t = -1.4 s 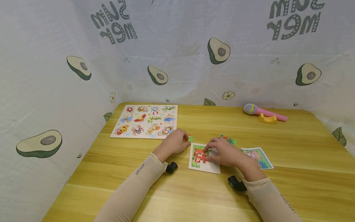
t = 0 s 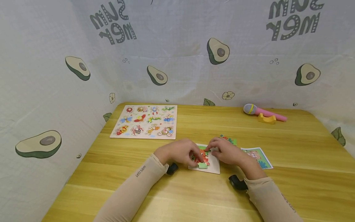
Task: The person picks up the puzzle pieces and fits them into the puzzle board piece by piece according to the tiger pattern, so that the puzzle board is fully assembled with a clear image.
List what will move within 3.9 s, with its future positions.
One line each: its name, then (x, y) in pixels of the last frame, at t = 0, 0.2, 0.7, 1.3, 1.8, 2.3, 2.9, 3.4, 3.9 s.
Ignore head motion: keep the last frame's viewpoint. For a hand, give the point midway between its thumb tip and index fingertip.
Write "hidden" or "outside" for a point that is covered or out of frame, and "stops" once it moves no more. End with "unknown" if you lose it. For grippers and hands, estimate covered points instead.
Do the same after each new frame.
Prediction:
left hand: (206, 165) (207, 165) (210, 166) (211, 166) (211, 168) (211, 168) (204, 157) stops
right hand: (216, 153) (215, 154) (213, 155) (213, 156) (213, 156) (214, 156) (214, 155) (234, 143) (233, 144)

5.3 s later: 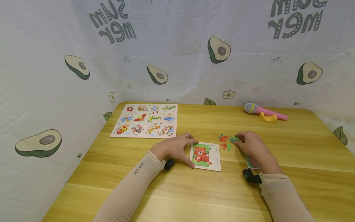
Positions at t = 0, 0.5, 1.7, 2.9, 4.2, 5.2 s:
green puzzle piece with dark leaves: (234, 139) (232, 139) (212, 148) stops
right hand: (242, 141) (240, 139) (220, 150) (218, 152) (225, 143) (232, 141)

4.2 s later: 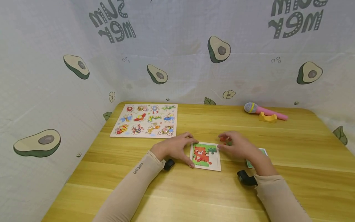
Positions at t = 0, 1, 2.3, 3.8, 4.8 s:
orange puzzle piece with leaf tips: (224, 139) (223, 141) (221, 141) (214, 150) (212, 151)
right hand: (225, 143) (232, 140) (231, 141) (224, 151) (219, 152)

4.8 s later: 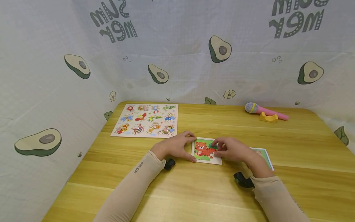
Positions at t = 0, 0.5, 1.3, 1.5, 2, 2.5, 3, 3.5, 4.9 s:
orange and green corner puzzle piece: (228, 148) (228, 148) (228, 148) (228, 148) (228, 148) (228, 148) (229, 148) (229, 150) (214, 155)
right hand: (219, 152) (218, 151) (219, 153) (219, 153) (221, 150) (234, 150) (235, 151) (234, 150) (223, 158)

